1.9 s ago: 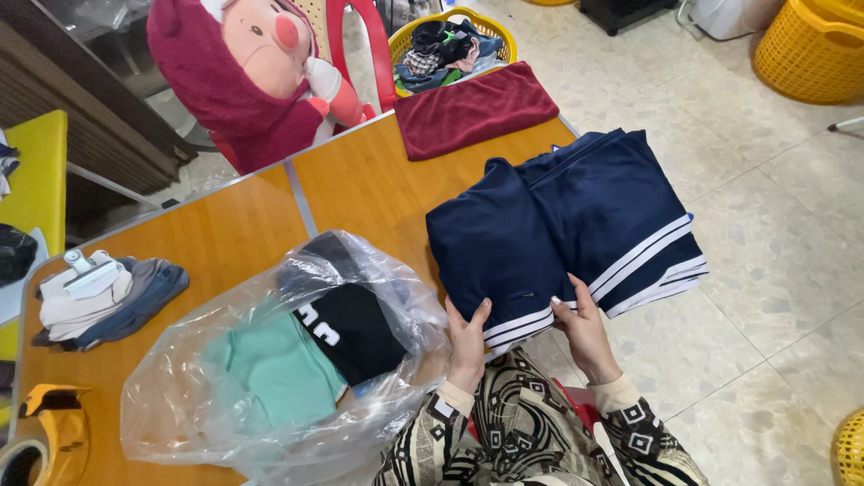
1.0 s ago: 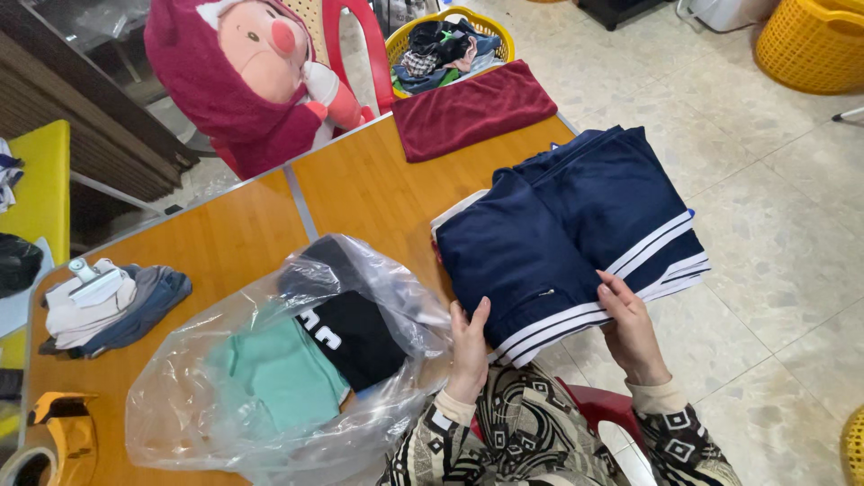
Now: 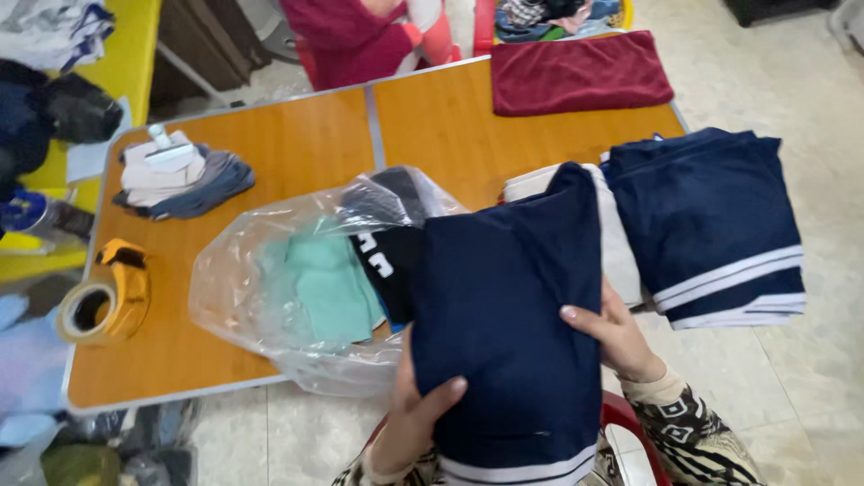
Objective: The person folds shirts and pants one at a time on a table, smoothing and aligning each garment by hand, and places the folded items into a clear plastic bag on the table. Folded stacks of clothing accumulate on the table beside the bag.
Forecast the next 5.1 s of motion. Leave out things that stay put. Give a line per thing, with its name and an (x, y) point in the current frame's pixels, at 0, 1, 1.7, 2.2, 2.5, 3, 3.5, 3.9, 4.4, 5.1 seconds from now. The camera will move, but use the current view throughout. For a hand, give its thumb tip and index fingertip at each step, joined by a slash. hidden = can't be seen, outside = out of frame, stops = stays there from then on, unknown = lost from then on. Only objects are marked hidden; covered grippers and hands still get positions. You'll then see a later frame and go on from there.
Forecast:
navy garment with white stripes: (510, 331) (329, 280) (324, 255) (309, 258) (323, 269) (329, 278) (354, 263) stops
navy garment with white stripes: (709, 227) (709, 227) (709, 227) (709, 227) (709, 227) (709, 227) (709, 227) (709, 227) (684, 218) (663, 223)
light grey folded garment: (610, 236) (610, 236) (610, 236) (610, 236) (610, 236) (610, 236) (579, 233) (549, 218) (592, 209) (592, 209)
clear plastic bag: (311, 283) (311, 283) (311, 283) (372, 262) (363, 266) (363, 274) (372, 246) stops
left hand: (462, 379)/(434, 310) (312, 296)/(289, 265) (306, 294)/(304, 276) (350, 348)/(342, 335) (324, 359)/(321, 351) (329, 374)/(319, 347) (538, 366)/(540, 334) (566, 316)/(568, 292) (578, 295)/(579, 267) (619, 263)/(618, 252)
right hand: (565, 312)/(562, 260) (367, 268)/(351, 231) (349, 293)/(312, 248) (334, 300)/(305, 256) (342, 331)/(313, 306) (330, 336)/(317, 317) (582, 338)/(580, 278) (515, 314)/(518, 276) (706, 276)/(736, 240) (680, 282)/(717, 237)

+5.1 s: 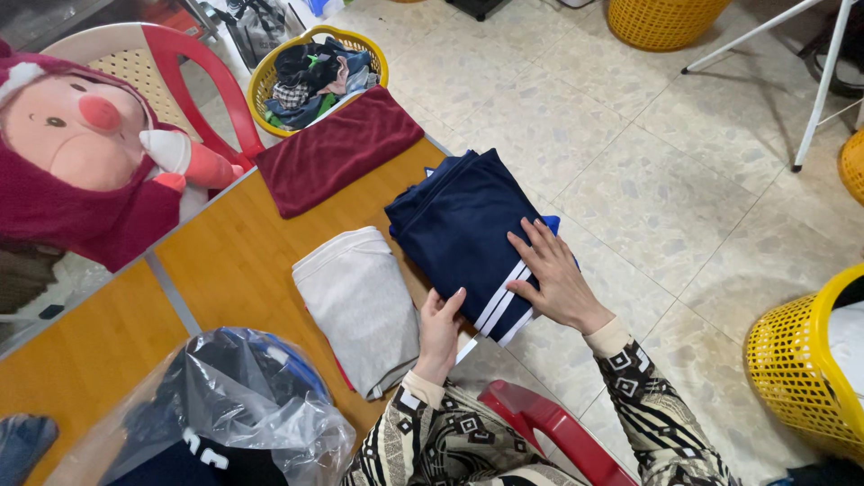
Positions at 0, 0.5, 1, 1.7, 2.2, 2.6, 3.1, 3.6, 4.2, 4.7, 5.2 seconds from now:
navy garment with white stripes: (470, 240) (470, 241) (468, 239) (474, 240) (459, 278) (383, 323) (379, 327) (402, 331) (255, 433) outside (189, 474)
left hand: (461, 289)/(459, 277) (469, 281)/(464, 266) (478, 270)/(480, 255) (456, 278)/(463, 266) (437, 332)/(436, 303) (372, 372)/(365, 346) (377, 382)/(364, 352) (400, 373)/(397, 349) outside/(232, 474) outside outside
right hand: (506, 286)/(511, 233) (507, 286)/(512, 233) (510, 278)/(515, 228) (577, 239)/(545, 231) (543, 247)/(503, 246) (427, 305)/(412, 279) (432, 311)/(425, 278) (447, 306)/(434, 282) (327, 387)/(293, 338) (213, 425)/(187, 400) (220, 419)/(201, 404)

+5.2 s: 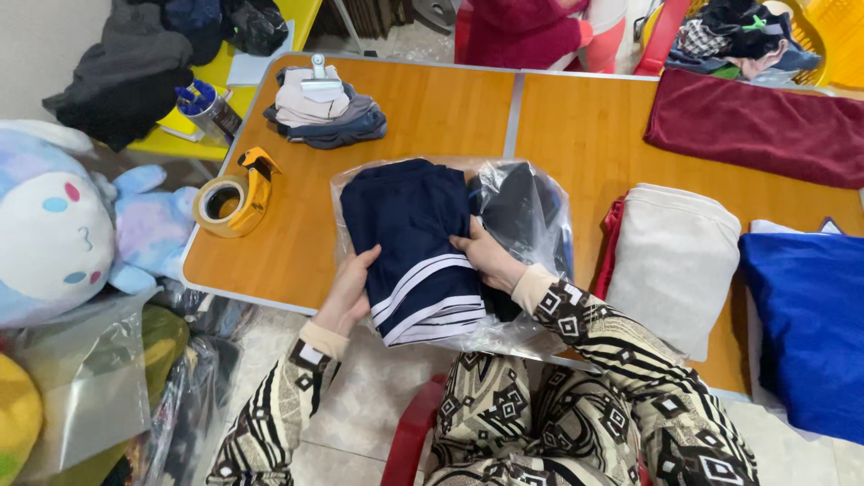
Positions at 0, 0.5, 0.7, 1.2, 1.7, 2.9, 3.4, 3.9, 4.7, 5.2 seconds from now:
navy garment with white stripes: (412, 250) (412, 235) (413, 229) (411, 227) (418, 224) (422, 250) stops
light grey folded garment: (672, 270) (672, 270) (672, 270) (672, 270) (672, 270) (672, 270) (672, 270) (672, 270) (655, 306) (646, 290)
clear plastic bag: (486, 254) (486, 254) (486, 254) (449, 254) (443, 253) (433, 235) (452, 239) (434, 228) stops
left hand: (379, 243)/(388, 235) (390, 280)/(408, 278) (412, 304)/(418, 271) (362, 259)/(362, 229) (306, 259)/(326, 216) (257, 170)/(243, 112) (434, 322)/(449, 259) (616, 329)/(608, 289) (605, 306)/(608, 299) (580, 281)/(603, 286)
right hand: (449, 238)/(445, 215) (436, 323)/(425, 265) (446, 290)/(424, 243) (440, 293)/(417, 241) (410, 289)/(389, 262) (494, 269)/(508, 208) (547, 291)/(565, 252) (654, 341)/(692, 323) (690, 367)/(671, 348) (694, 329)/(639, 300)

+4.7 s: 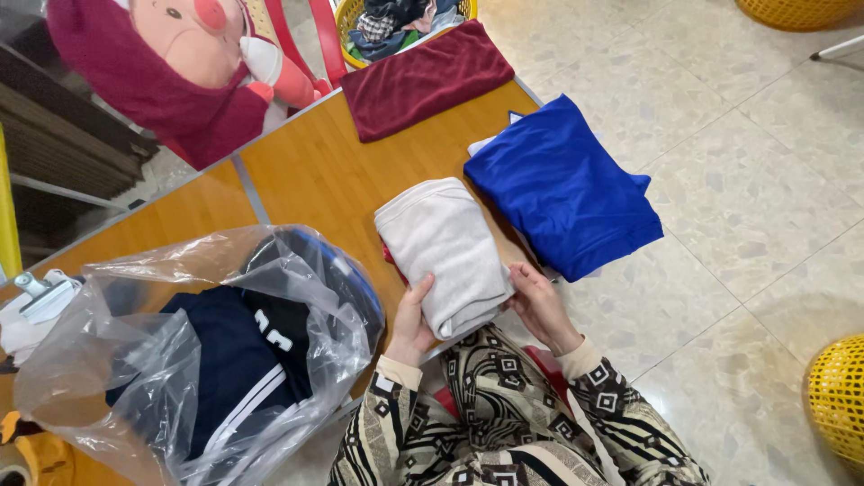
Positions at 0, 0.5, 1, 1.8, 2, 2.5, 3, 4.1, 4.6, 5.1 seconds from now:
light grey folded garment: (443, 257) (431, 249) (452, 264) (257, 379) (272, 311) (279, 294) (295, 302) (283, 312) stops
red folded garment: (387, 252) (387, 252) (387, 252) (387, 252) (387, 252) (387, 252) (387, 252) (467, 292) (514, 316) (295, 385)
clear plastic bag: (203, 358) (203, 358) (203, 358) (203, 358) (203, 358) (227, 354) (227, 358) (233, 342) stops
left hand: (430, 276)/(437, 265) (401, 271)/(421, 261) (447, 306)/(442, 280) (211, 392)/(241, 351) (238, 331)/(267, 307) (273, 320)/(265, 308) (330, 337)/(282, 282) (430, 304)/(428, 294) (493, 366)/(484, 323) (275, 420)/(259, 382)
right hand: (512, 272)/(496, 267) (491, 245)/(448, 252) (469, 249)/(461, 246) (296, 330)/(282, 329) (309, 283)/(302, 280) (365, 327)/(372, 307) (361, 347)/(341, 310) (504, 288)/(495, 282) (581, 316)/(560, 255) (304, 339)/(281, 314)

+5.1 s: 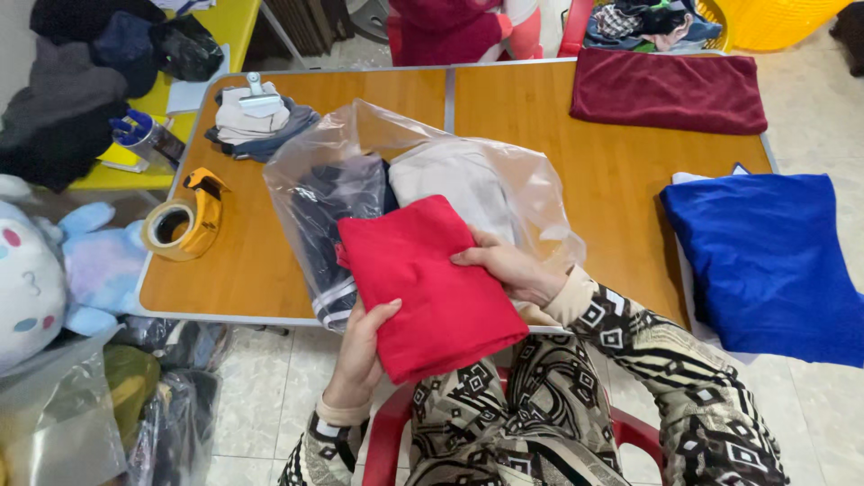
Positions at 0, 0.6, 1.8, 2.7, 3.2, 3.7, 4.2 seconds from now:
red folded garment: (429, 286) (454, 228) (466, 202) (450, 226) stops
white folded garment: (689, 178) (689, 178) (689, 178) hidden hidden hidden (780, 216)
left hand: (399, 302)/(393, 266) (421, 228)/(422, 209) (448, 178)/(397, 141) (510, 217)/(484, 180) (597, 363)/(604, 351) (594, 371)/(605, 357) (589, 269)/(584, 249)
right hand: (454, 255)/(438, 225) (488, 192)/(479, 178) (501, 268)/(494, 201) (582, 259)/(593, 250) (656, 310)/(706, 275) (712, 296)/(701, 263) (652, 281)/(684, 244)

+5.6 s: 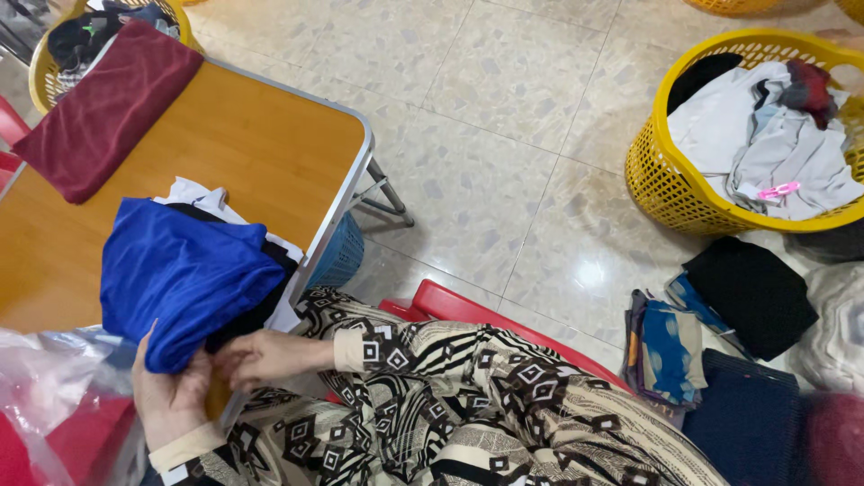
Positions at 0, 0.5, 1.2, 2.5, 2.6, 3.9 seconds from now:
royal blue folded garment: (182, 281) (184, 291) (199, 309) (275, 337) (165, 362) (35, 414)
black folded garment: (263, 290) (196, 223) (196, 223) (196, 223) (198, 226) (218, 257)
white folded garment: (223, 209) (194, 193) stops
left hand: (151, 314)/(162, 303) (187, 338)/(185, 334) (190, 353)/(204, 339) (274, 418)/(199, 350) (176, 464)/(66, 404) (71, 445)/outside
right hand: (225, 376)/(202, 365) (203, 187)/(168, 229) (218, 257)/(210, 280) (293, 262)/(263, 246) (192, 289)/(141, 262) (265, 325)/(211, 283)

